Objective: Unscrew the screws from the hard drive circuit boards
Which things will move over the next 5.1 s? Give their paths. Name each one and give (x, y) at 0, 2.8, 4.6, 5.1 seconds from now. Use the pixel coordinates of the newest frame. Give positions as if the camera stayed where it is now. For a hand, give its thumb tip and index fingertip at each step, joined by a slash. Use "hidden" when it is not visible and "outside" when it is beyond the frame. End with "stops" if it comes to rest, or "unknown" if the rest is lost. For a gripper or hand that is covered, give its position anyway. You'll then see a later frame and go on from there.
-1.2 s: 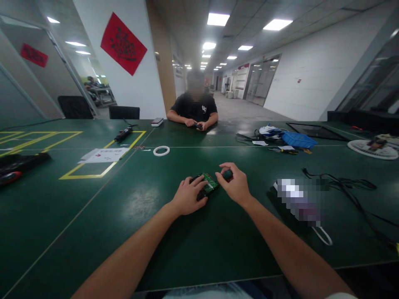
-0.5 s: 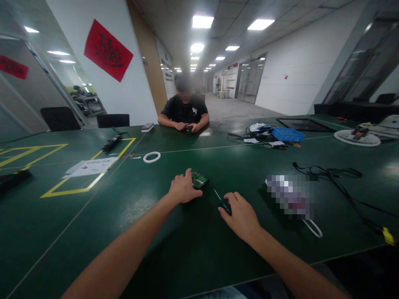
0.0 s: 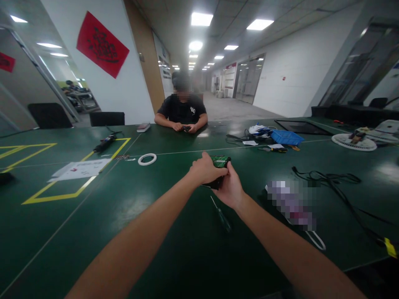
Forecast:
black hard drive: (218, 173) (212, 194) (201, 194) (199, 194)
green circuit board: (220, 162) (258, 165) (277, 175) (281, 164)
left hand: (228, 170)/(210, 158) (191, 200)/(194, 195) (186, 194)/(188, 187) (181, 193)/(185, 185)
right hand: (227, 161)/(212, 161) (220, 191)/(211, 200) (278, 171)/(282, 172) (276, 155)/(280, 158)

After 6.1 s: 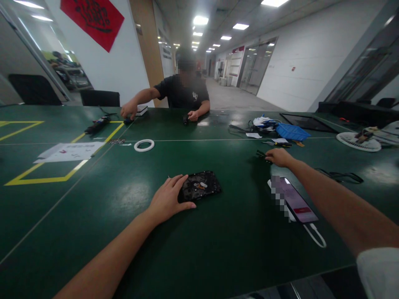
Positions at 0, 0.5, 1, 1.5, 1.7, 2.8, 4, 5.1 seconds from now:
black hard drive: (200, 186) (191, 191) (191, 188) (190, 184) (189, 184) stops
green circuit board: (262, 154) (252, 154) (218, 165) (225, 163) (201, 177) (189, 198) (187, 196) (189, 194)
left hand: (194, 204)/(189, 174) (183, 209)/(180, 180) (181, 202)/(176, 173) (183, 195)/(177, 175) (179, 190)/(168, 176) (174, 194)/(174, 198) (175, 195)/(177, 192) (176, 200)/(184, 196)
right hand: (267, 157)/(268, 159) (255, 158)/(256, 160) (222, 168)/(223, 171) (227, 166)/(227, 164) (208, 177)/(207, 174) (195, 202)/(192, 188) (198, 198)/(191, 188) (205, 195)/(202, 189)

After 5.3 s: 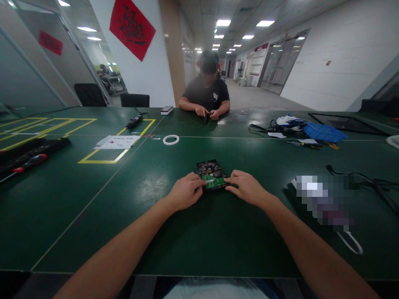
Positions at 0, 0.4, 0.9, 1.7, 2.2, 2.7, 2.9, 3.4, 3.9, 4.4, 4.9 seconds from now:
black hard drive: (211, 174) (211, 174) (211, 174) (212, 175) (213, 175) (213, 176) (213, 177) (214, 176) (212, 178) (213, 182) (221, 199)
green circuit board: (214, 181) (214, 181) (214, 181) (216, 182) (216, 182) (212, 184) (212, 185) (213, 183) (205, 183) (201, 183) (218, 182)
left hand: (201, 186)/(208, 184) (202, 187)/(208, 185) (207, 189)/(208, 183) (210, 194)/(210, 178) (207, 192)/(210, 179) (201, 189)/(208, 179) (204, 192)/(208, 178) (216, 196)/(207, 177) (213, 199)/(203, 175) (202, 201)/(206, 177) (199, 190)/(210, 181)
right hand: (227, 187)/(224, 180) (228, 185)/(225, 183) (227, 188)/(226, 185) (249, 176)/(246, 175) (243, 177)/(243, 177) (241, 177)/(242, 178) (240, 177)/(241, 179) (232, 170)/(232, 171) (231, 175)/(231, 177) (230, 168)/(229, 170) (233, 181)/(234, 183)

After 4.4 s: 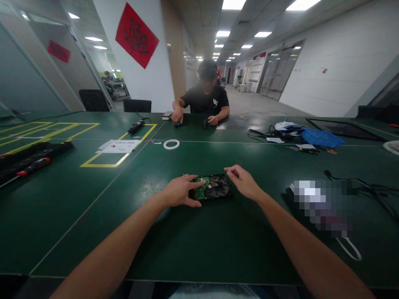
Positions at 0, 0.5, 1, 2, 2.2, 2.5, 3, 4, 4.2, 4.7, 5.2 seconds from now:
black hard drive: (212, 187) (220, 203) (221, 206) (222, 206) (222, 206) (220, 203) (219, 197) stops
green circuit board: (200, 188) (217, 187) (216, 189) (216, 188) (216, 188) (217, 185) (217, 182) stops
green-handled screwdriver: hidden hidden hidden hidden hidden hidden hidden (245, 168) (243, 169) (238, 172) (235, 173)
left hand: (201, 206)/(205, 181) (199, 195)/(210, 186) (208, 211)/(213, 188) (208, 211)/(214, 189) (209, 210)/(213, 189) (208, 202)/(212, 182) (193, 178)/(199, 172) (214, 199)/(214, 176) (214, 204)/(217, 182) (217, 211)/(219, 183) (217, 208)/(219, 184)
right hand: (228, 173)/(228, 175) (232, 186)/(233, 188) (223, 193)/(224, 193) (222, 192)/(224, 192) (222, 192)/(223, 192) (223, 190)/(224, 188) (230, 178)/(231, 178) (239, 171)/(247, 156) (238, 172)/(247, 155) (234, 176)/(238, 159) (231, 178)/(234, 161)

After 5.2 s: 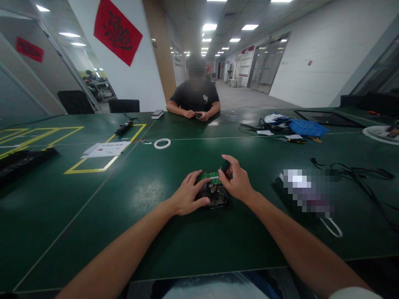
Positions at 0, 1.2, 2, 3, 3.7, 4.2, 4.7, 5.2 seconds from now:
left hand: (209, 202)/(211, 179) (206, 192)/(211, 179) (205, 192)/(210, 179) (205, 192)/(210, 179) (205, 192)/(210, 179) (203, 188)/(210, 179) stops
right hand: (221, 172)/(223, 155) (222, 167)/(227, 155) (223, 167)/(226, 160) stops

